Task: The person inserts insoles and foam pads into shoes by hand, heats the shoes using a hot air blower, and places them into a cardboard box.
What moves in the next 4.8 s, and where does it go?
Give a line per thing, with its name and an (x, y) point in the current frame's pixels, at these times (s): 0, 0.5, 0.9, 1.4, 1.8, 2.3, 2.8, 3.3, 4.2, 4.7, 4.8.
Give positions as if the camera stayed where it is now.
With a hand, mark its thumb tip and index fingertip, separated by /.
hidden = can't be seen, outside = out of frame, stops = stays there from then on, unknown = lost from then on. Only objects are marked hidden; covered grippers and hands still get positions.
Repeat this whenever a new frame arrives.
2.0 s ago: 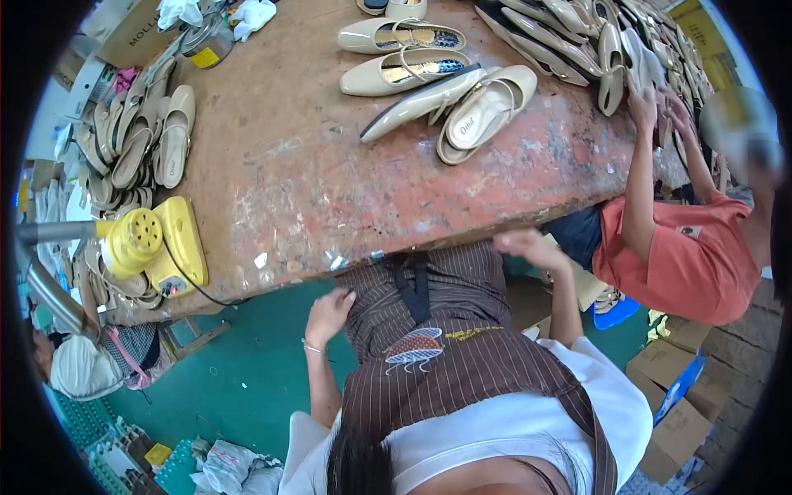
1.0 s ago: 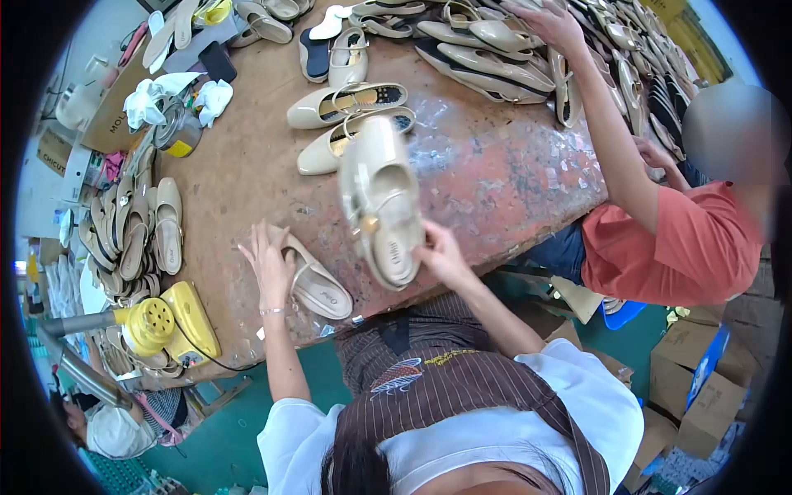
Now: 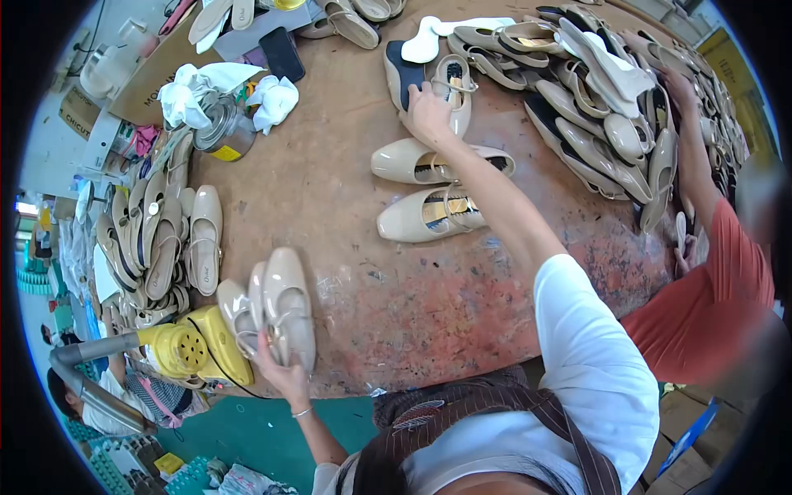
beige strap shoe with insole: (239, 316) (232, 319) (234, 317) (257, 349) stops
nested pair of beige shoes: (285, 309) (273, 303) (273, 305) (286, 329) stops
beige Mary Jane shoe: (436, 214) (436, 214) (436, 214) (506, 305) (450, 280) (388, 269) (410, 328) (400, 331) (405, 333) (410, 329) (410, 320)
beige Mary Jane shoe: (433, 162) (433, 162) (433, 162) (433, 162) (439, 243) stops
beige Mary Jane shoe: (453, 94) (422, 222) stops
beige Mary Jane shoe with dark sole: (403, 77) (342, 243) stops
beige insole with white underside: (422, 41) (422, 41) (482, 135) (542, 277) (514, 292) (535, 350) (478, 367) (410, 356) (400, 355) (409, 353) (408, 346)
left hand: (292, 358)/(266, 332) (288, 352)/(256, 330) (287, 349)/(256, 329) (503, 355)/(503, 329) (415, 321)/(444, 304) (388, 331)/(373, 310) (364, 354)/(356, 338) (365, 370)/(347, 361) (355, 362)/(351, 359) (349, 360)/(350, 361) (355, 363)/(357, 366)
right hand: (403, 111)/(416, 92) (401, 85)/(418, 77) (443, 107)/(447, 101) (581, 318)/(582, 312) (527, 316)/(532, 296) (557, 342)/(534, 329) (469, 374)/(465, 359) (404, 369)/(393, 363) (391, 374)/(370, 367) (411, 374)/(392, 363) (416, 367)/(399, 357)

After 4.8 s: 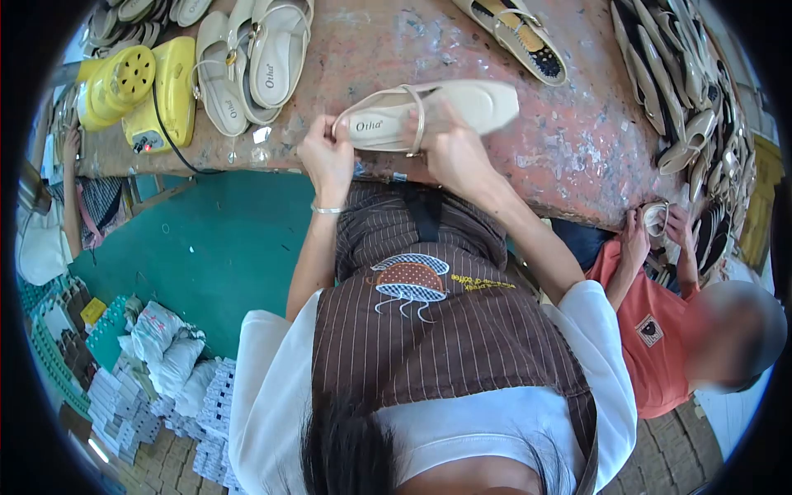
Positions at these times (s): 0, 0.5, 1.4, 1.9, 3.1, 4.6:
beige Mary Jane shoe: (418, 116) (423, 80) (423, 80) (421, 77) (432, 69) hidden
beige insole with white underside: (431, 115) (429, 126) (425, 110) (421, 80) hidden hidden
left hand: (343, 126)/(344, 131) (450, 176)/(443, 158) (444, 182)/(443, 151) (447, 176)/(440, 144) (450, 180)/(445, 138) (486, 29)/(470, 21)
right hand: (426, 152)/(408, 133) (448, 136)/(441, 113) (421, 129)/(414, 95) (424, 87)/(419, 56) (421, 68)/(426, 75) (700, 99)/(716, 85)

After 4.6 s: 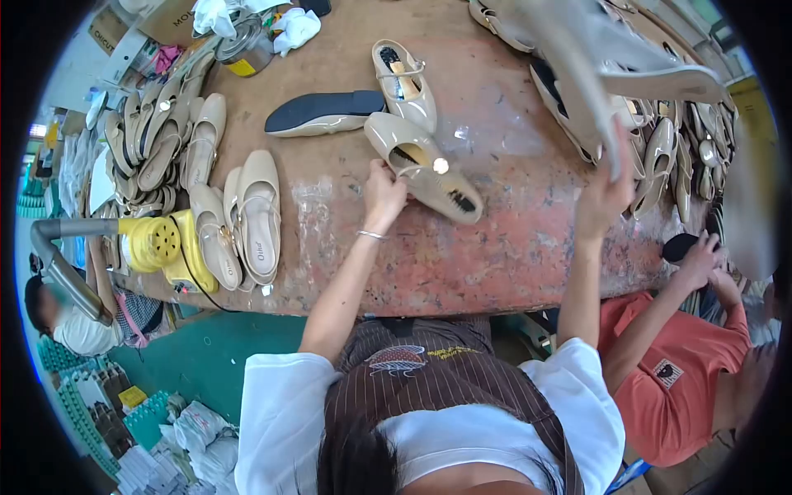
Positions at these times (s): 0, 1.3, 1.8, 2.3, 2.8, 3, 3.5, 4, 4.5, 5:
beige Mary Jane shoe: (572, 68) (457, 147) (457, 147) (473, 103) (456, 93) (387, 71) (302, 126) (256, 166) stops
beige Mary Jane shoe: (423, 167) (392, 196) stops
beige insole with white underside: hidden (477, 187) (477, 187) (477, 187) (477, 187) (477, 187) (477, 187) (478, 185) (477, 183) (495, 190)
left hand: (402, 177)/(392, 170) outside outside outside outside outside outside outside (380, 339)/(383, 306) (475, 193)/(474, 186)
right hand: (603, 152)/(615, 122) (481, 263)/(485, 256) (524, 164)/(524, 149) (510, 117)/(514, 101) (499, 102)/(512, 101) (421, 92)/(440, 82) (318, 240)/(312, 230) (474, 200)/(484, 189) (468, 191)/(484, 185) (507, 205)/(497, 190)

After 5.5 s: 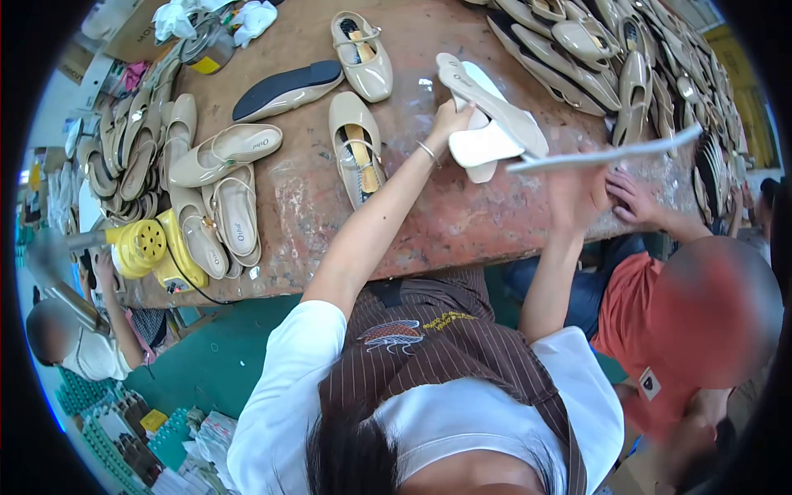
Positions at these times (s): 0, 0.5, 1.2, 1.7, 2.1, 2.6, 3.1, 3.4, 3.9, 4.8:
beige Mary Jane shoe: (361, 56) (360, 50) (314, 259) (344, 231) (329, 231) (322, 233) (323, 236) (326, 235) (356, 204) (350, 202)
beige insole with white underside: (606, 153) (583, 180) (399, 133) (412, 193) (363, 227) (340, 229) (344, 227) (343, 227) (359, 208) (364, 198)
left hand: (465, 104)/(461, 108) (368, 50)/(362, 31) (335, 258)/(332, 240) (297, 272)/(279, 259) (299, 251)/(283, 242) (295, 247)/(286, 242) (288, 240)/(288, 240) (287, 244)/(291, 246) (390, 272)/(383, 259) (395, 268)/(384, 242)
right hand: (604, 175)/(604, 153) (580, 203)/(571, 168) (394, 128)/(391, 129) (425, 219)/(423, 186) (351, 236)/(340, 231) (320, 240)/(318, 241) (314, 246)/(301, 248) (335, 242)/(322, 233) (365, 201)/(350, 179) (358, 202)/(344, 185)

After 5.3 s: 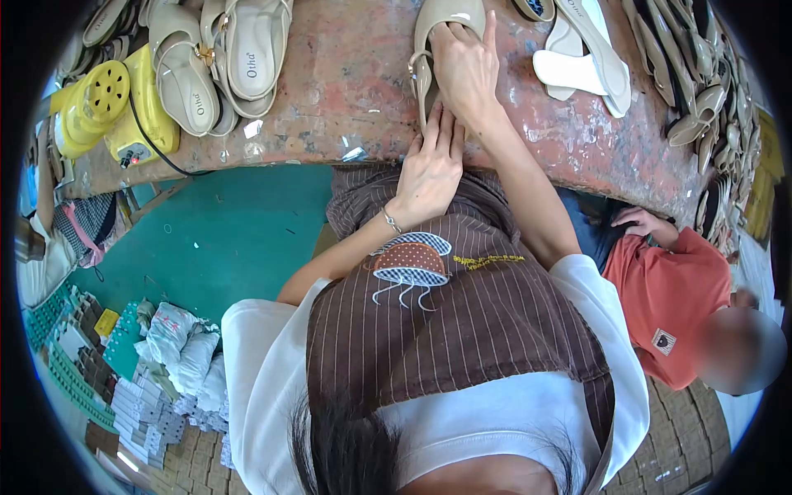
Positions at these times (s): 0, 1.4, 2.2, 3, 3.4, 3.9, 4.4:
beige Mary Jane shoe: (445, 56) (464, 43) (193, 26) stops
beige Mary Jane shoe with dark sole: hidden outside outside outside outside (420, 95) (418, 101)
beige insole with white underside: (598, 47) (598, 47) (595, 83) (633, 170) (505, 126) (576, 139) (468, 114)
bunch of white and beige insoles: (572, 64) (572, 64) (569, 66) (596, 68) stops
left hand: (458, 156)/(456, 122) (473, 157)/(479, 123) outside outside outside (361, 108)/(343, 68) (339, 113)/(324, 90)
right hand: (440, 51)/(440, 33) (452, 51)/(449, 39) (618, 73)/(627, 76) (666, 173)/(663, 154) (563, 112)/(527, 85) (606, 143)/(577, 127) (451, 122)/(430, 106)

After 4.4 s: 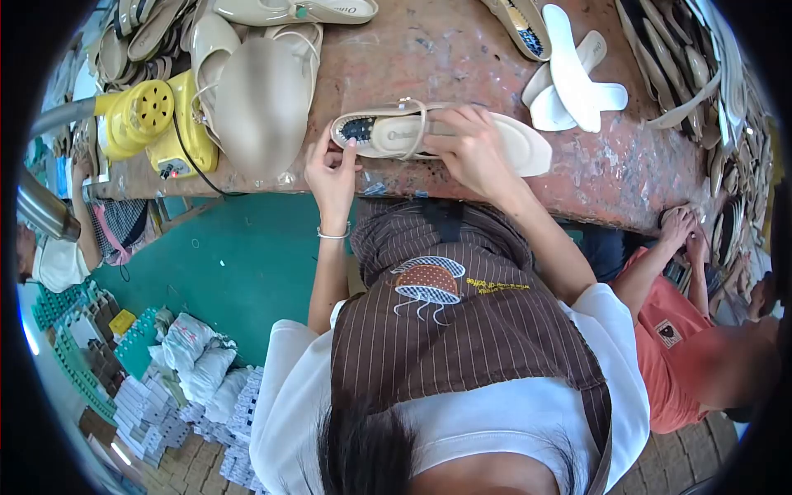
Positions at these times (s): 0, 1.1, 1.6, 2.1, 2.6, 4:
beige Mary Jane shoe with dark sole: (415, 131) (417, 139) (425, 117) (440, 96) (423, 95) (436, 99)
beige insole with white underside: (462, 139) (434, 137) (439, 112) (448, 147) (428, 129) (431, 107)
left hand: (348, 144)/(334, 124) (349, 132)/(348, 133) (360, 144)/(359, 151) (464, 191)/(461, 169) (449, 198)/(445, 167) (460, 187)/(452, 160)
right hand: (442, 147)/(423, 135) (392, 152)/(367, 147) (442, 126)/(437, 106) (466, 175)/(455, 146) (433, 136)/(428, 109) (434, 100)/(426, 85)

